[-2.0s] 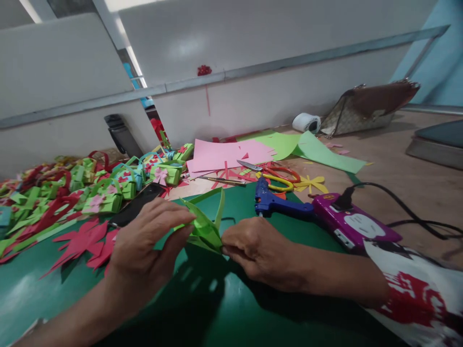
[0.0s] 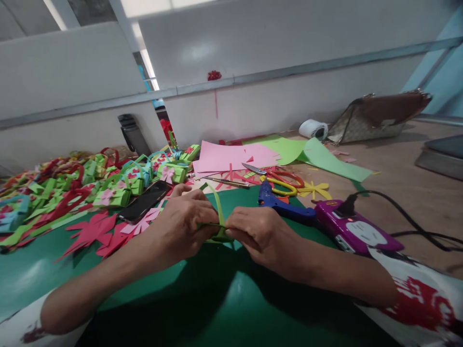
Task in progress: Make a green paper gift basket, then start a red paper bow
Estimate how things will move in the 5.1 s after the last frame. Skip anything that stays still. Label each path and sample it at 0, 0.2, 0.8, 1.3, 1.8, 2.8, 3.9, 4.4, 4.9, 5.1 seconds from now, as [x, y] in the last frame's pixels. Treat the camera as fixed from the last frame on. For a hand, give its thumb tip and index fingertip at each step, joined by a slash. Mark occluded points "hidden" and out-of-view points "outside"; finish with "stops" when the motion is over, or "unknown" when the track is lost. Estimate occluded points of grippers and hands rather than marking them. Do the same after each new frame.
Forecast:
green paper gift basket: [218, 232] [218, 231] [196, 226] [197, 229] [203, 226] [214, 225] [203, 213] [207, 220] [213, 220] [215, 227]
left hand: [216, 224]/[209, 239] [219, 221]/[217, 228] [189, 244]/[191, 239] [201, 268]/[208, 265] [203, 261]/[205, 254] [219, 232]/[204, 245] unknown
right hand: [231, 230]/[232, 240] [234, 228]/[234, 242] [233, 227]/[222, 229] [233, 229]/[221, 232] [234, 227]/[225, 231] [235, 227]/[228, 235] [239, 235]/[223, 224] [240, 232]/[232, 232] stops

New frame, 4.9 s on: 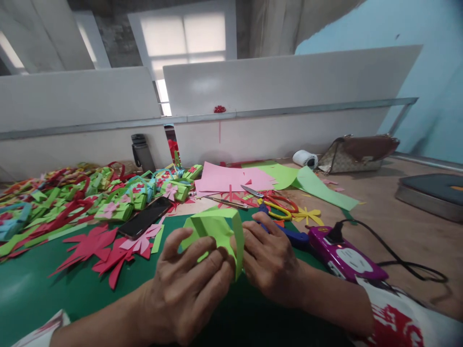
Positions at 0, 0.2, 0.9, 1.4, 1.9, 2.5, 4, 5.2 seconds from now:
green paper gift basket: [216, 237] [218, 244] [222, 251] [217, 248] [222, 247] [220, 229] [208, 241] [214, 248]
left hand: [222, 292]/[222, 277] [212, 255]/[221, 259] [213, 275]/[225, 269] [212, 265]/[220, 263] [220, 248]/[227, 253] [203, 251]/[198, 213] [197, 230]/[197, 237] [207, 234]/[201, 248]
right hand: [241, 249]/[233, 253] [241, 247]/[232, 250] [239, 248]/[236, 257] [240, 240]/[240, 252] [236, 242]/[232, 254] [228, 238]/[237, 244] [226, 227]/[224, 223] [225, 234]/[229, 235]

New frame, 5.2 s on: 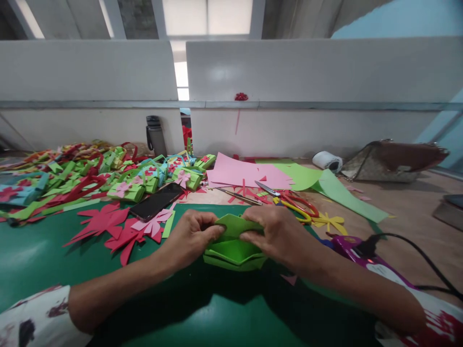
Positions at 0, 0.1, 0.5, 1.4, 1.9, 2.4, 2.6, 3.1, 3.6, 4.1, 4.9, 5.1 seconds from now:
green paper gift basket: [233, 245] [234, 245] [240, 254] [235, 261] [235, 266] [227, 254] [236, 256] [240, 265] [236, 253] [234, 262] stops
left hand: [227, 229]/[219, 243] [228, 228]/[220, 239] [233, 236]/[227, 244] [230, 236]/[232, 248] [230, 236]/[236, 244] [229, 225]/[221, 245] [225, 228]/[229, 242] [230, 241]/[240, 246] [235, 231]/[238, 243] [234, 231]/[233, 250] [233, 232]/[235, 248] [237, 236]/[240, 249]
right hand: [245, 231]/[250, 233] [247, 230]/[254, 235] [241, 232]/[240, 237] [249, 245]/[229, 235] [250, 250]/[233, 239] [236, 251]/[228, 232] [239, 235]/[237, 234] [241, 244]/[243, 248] [240, 232]/[239, 232] [246, 238]/[230, 228] stops

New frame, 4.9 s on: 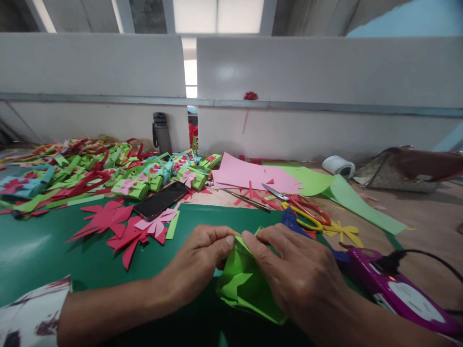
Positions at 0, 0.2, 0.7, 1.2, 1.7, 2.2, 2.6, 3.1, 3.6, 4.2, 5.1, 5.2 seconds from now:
green paper gift basket: [246, 277] [245, 277] [241, 280] [242, 281] [242, 277] [251, 276] [256, 284] [256, 281] [255, 279] [249, 264] stops
left hand: [245, 241]/[247, 259] [251, 246]/[252, 259] [248, 243]/[249, 260] [253, 245]/[257, 256] [249, 243]/[252, 251] [242, 234]/[245, 245] [246, 247]/[248, 258] [249, 251]/[250, 264] [237, 244]/[245, 252] [229, 238]/[235, 248] [237, 238]/[239, 251] [232, 239]/[235, 250]
right hand: [261, 250]/[243, 237] [263, 252]/[244, 239] [264, 264]/[242, 251] [265, 268]/[244, 264] [264, 266]/[246, 266] [262, 248]/[259, 252] [257, 247]/[261, 259] [264, 250]/[265, 268] [260, 249]/[267, 265] [253, 241]/[258, 254] [255, 245]/[256, 256] [260, 245]/[261, 256]

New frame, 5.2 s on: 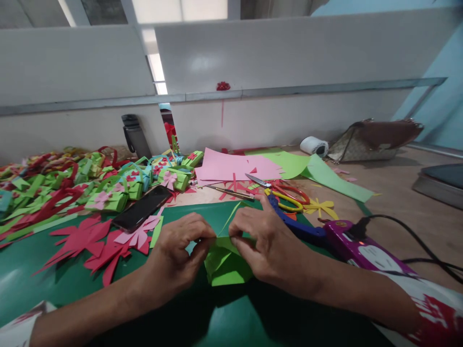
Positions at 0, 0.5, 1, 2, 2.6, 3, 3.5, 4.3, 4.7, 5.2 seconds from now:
green paper gift basket: [227, 261] [228, 254] [237, 253] [224, 242] [224, 243] [226, 245] [230, 251] [229, 261] [227, 270] [224, 281]
left hand: [209, 237]/[214, 247] [214, 235]/[220, 233] [231, 242]/[250, 233] [210, 225]/[210, 216] [216, 223]/[210, 216] [218, 229]/[213, 222] [222, 247]/[245, 223] [221, 237]/[230, 239] [222, 229]/[236, 246] [237, 243]/[243, 249]
right hand: [239, 237]/[240, 248] [243, 233]/[242, 241] [248, 235]/[241, 241] [253, 222]/[238, 197] [254, 227]/[231, 197] [254, 228]/[232, 206] [252, 227]/[231, 213] [247, 240]/[246, 230] [246, 237]/[249, 252] [244, 241]/[252, 258]

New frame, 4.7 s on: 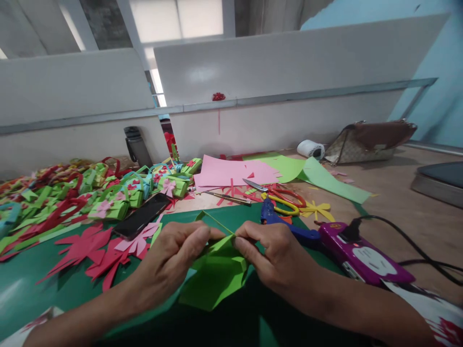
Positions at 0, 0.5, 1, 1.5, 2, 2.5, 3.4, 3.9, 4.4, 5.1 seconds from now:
green paper gift basket: [216, 272] [214, 283] [215, 285] [216, 287] [215, 289] [216, 281] [209, 250] [208, 246] [208, 255] [212, 256]
left hand: [210, 232]/[226, 249] [226, 246]/[232, 252] [226, 250]/[229, 257] [225, 248]/[226, 259] [220, 243]/[225, 253] [215, 250]/[222, 237] [186, 240]/[191, 236] [179, 237]/[189, 248] [188, 231]/[189, 236] [201, 233]/[216, 230]
right hand: [235, 240]/[240, 255] [234, 244]/[242, 261] [233, 248]/[243, 265] [233, 246]/[238, 263] [232, 247]/[227, 233] [232, 248]/[227, 258] [237, 233]/[237, 244] [243, 237]/[241, 255] [236, 233]/[243, 247] [232, 244]/[239, 247]

